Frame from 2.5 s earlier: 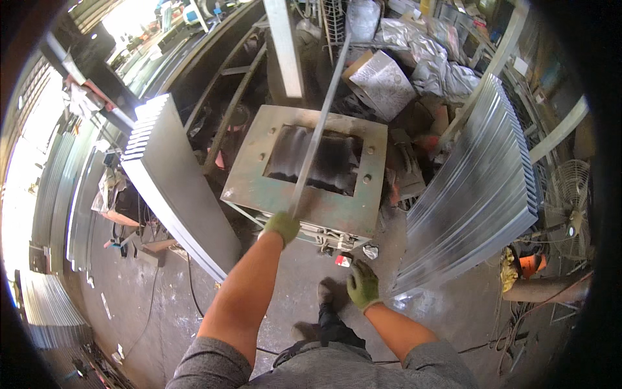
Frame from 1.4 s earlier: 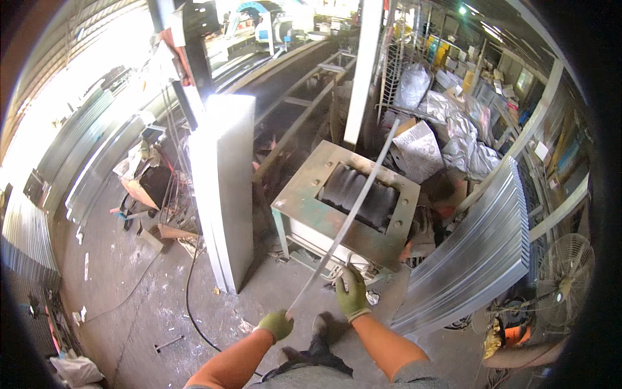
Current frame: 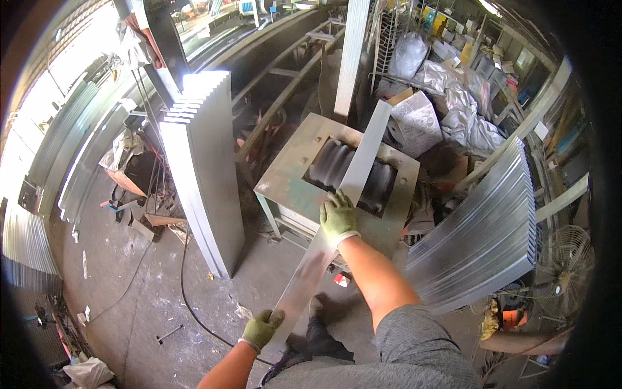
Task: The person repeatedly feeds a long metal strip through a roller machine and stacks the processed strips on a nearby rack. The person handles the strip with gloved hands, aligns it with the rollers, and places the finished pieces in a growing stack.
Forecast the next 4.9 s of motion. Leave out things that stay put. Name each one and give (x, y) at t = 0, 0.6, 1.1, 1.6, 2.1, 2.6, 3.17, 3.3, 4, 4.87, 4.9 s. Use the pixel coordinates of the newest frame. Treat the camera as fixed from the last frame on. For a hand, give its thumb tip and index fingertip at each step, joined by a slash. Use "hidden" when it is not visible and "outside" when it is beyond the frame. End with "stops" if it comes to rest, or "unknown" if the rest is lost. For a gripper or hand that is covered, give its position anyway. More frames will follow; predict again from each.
long flat aluminium strip: (333, 222) (333, 238) (315, 270) (300, 300) (320, 250) (358, 170) (358, 170) (356, 179) (350, 192) (311, 283) (310, 285)
left hand: (284, 317)/(277, 317) (286, 316)/(279, 321) (257, 357)/(255, 362) (228, 388)/outside (271, 334)/(261, 333) (325, 237)/(317, 235) (317, 256)/(304, 260) (320, 259)/(305, 264) (324, 255)/(311, 261) (263, 366)/(254, 366) (260, 369)/(252, 368)
right hand: (322, 207)/(326, 204) (323, 215)/(326, 212) (291, 278)/(296, 274) (255, 338)/(257, 330) (303, 252)/(306, 237) (332, 212)/(337, 200) (326, 202)/(329, 202) (320, 196)/(324, 197) (313, 202)/(321, 207) (251, 331)/(259, 333) (249, 335)/(257, 337)

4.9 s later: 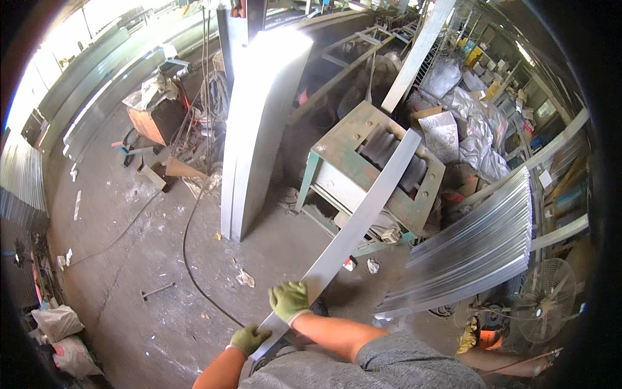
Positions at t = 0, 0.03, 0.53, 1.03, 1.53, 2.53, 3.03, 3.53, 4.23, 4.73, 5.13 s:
long flat aluminium strip: (338, 251) (337, 253) (311, 268) (365, 220) (314, 138) (338, 237) (373, 196) (362, 214) (332, 259) (369, 205) (378, 204)
left hand: (272, 333)/(258, 333) (268, 336)/(256, 336) (220, 360)/(210, 359) (232, 319)/(224, 302) (186, 285)/(173, 269) (254, 330)/(249, 314) (315, 276)/(308, 269) (297, 304)/(293, 294) (251, 352)/(246, 339) (313, 287)/(305, 284) (352, 235)/(339, 246)
right hand: (271, 291)/(278, 295) (267, 295)/(275, 299) (325, 261)/(340, 250) (373, 216)/(354, 203) (328, 223)/(330, 211) (340, 240)/(331, 232) (382, 189)/(377, 184) (363, 214)/(357, 207) (320, 273)/(314, 266) (360, 202)/(357, 196) (373, 169)/(379, 174)

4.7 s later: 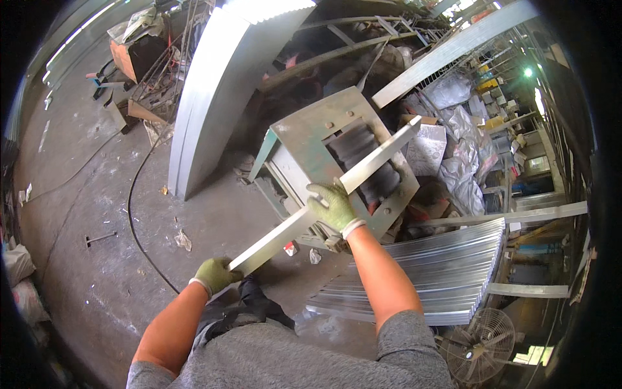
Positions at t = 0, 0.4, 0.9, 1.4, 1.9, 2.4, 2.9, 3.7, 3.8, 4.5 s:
long flat aluminium strip: (321, 206) (331, 207) (311, 222) (274, 253) (259, 262) (292, 232) (257, 257) (308, 218) (305, 221) (263, 254)
left hand: (240, 277)/(233, 270) (290, 236)/(275, 241) (249, 266)/(238, 269) (203, 300)/(197, 301) (180, 319)/(176, 319) (216, 286)/(208, 289) (166, 317)/(165, 322) (225, 296)/(225, 282) (222, 298)/(222, 285) (171, 329)/(173, 314)
right hand: (310, 201)/(309, 192) (338, 166)/(343, 172) (305, 194)/(311, 200) (253, 235)/(261, 239) (223, 263)/(230, 265) (277, 214)/(284, 219) (204, 279)/(207, 268) (259, 224)/(273, 236) (255, 228)/(270, 240) (190, 284)/(204, 289)

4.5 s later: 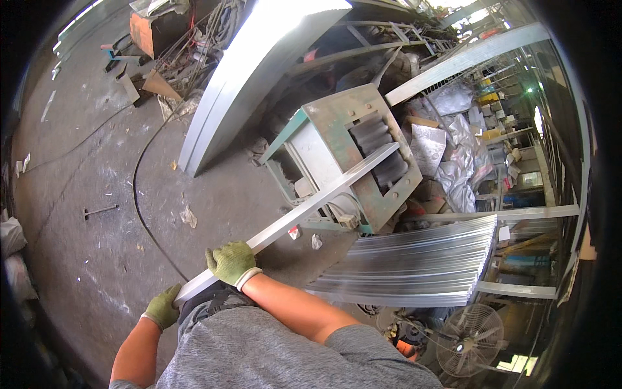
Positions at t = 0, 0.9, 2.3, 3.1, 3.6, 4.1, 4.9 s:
long flat aluminium strip: (282, 226) (310, 212) (296, 221) (264, 243) (324, 201) (291, 221) (303, 215)
left hand: (177, 303)/(180, 286) (192, 295)/(192, 278) (231, 262)/(223, 265) (173, 299)/(169, 300) (282, 225)/(266, 229) (199, 277)/(190, 281) (170, 271)/(167, 267)
right hand: (208, 251)/(220, 258) (231, 260)/(234, 257) (274, 204)/(283, 212) (208, 251)/(217, 258) (324, 168)/(330, 177) (238, 228)/(246, 234) (357, 197)/(352, 184)

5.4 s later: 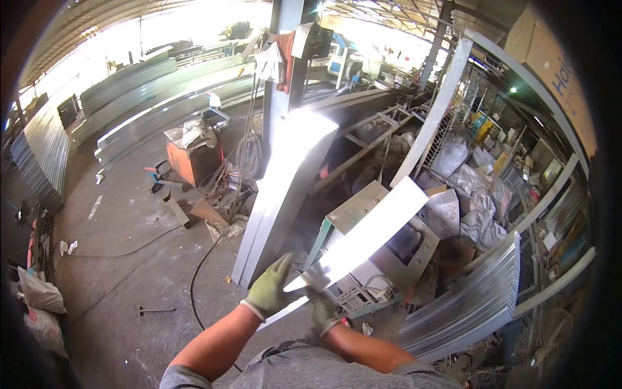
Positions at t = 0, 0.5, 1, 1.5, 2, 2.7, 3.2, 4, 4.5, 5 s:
long flat aluminium strip: (326, 267) (283, 219) (214, 143) (252, 146) (270, 170) (285, 170) (282, 164) hidden hidden hidden
left hand: (305, 292)/(289, 254) (296, 225)/(280, 188) (234, 116)/(215, 109) (266, 139)/(249, 125) (282, 158)/(266, 145) (290, 166)/(281, 163) (281, 165)/(282, 169) (262, 267)/(258, 269) (263, 275)/(258, 276) (254, 293)/(250, 293)
right hand: (303, 291)/(302, 288) (287, 297)/(282, 293) (363, 320)/(361, 324) (362, 318)/(364, 319) (352, 303)/(352, 307) (342, 321)/(343, 324) (333, 300)/(338, 307) (404, 349)/(415, 361) (457, 343)/(471, 356) (460, 340)/(473, 351)

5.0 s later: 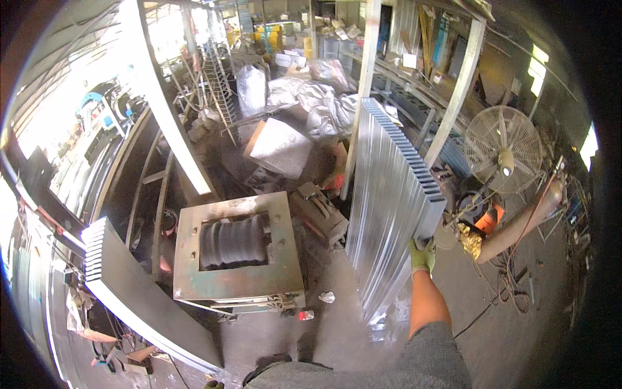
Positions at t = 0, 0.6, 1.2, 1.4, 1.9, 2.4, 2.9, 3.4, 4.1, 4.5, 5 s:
long flat aluminium strip: (410, 261) (405, 268) (259, 342) (257, 340) (257, 333) (250, 309) (259, 328) (265, 349) (251, 304) (238, 223) (240, 196)
left hand: (222, 379)/(222, 380) (257, 376)/(242, 366) outside outside outside outside outside outside (262, 371)/(259, 376) (251, 308)/(243, 313) (242, 264)/(239, 263)
right hand: (409, 240)/(434, 233) (409, 266)/(417, 250) (274, 290)/(269, 279) (246, 313)/(247, 306) (240, 301)/(243, 302) (232, 275)/(243, 282) (238, 311)/(250, 309) (245, 362)/(254, 352) (259, 286)/(268, 294) (359, 332)/(363, 335) (341, 328)/(343, 329)

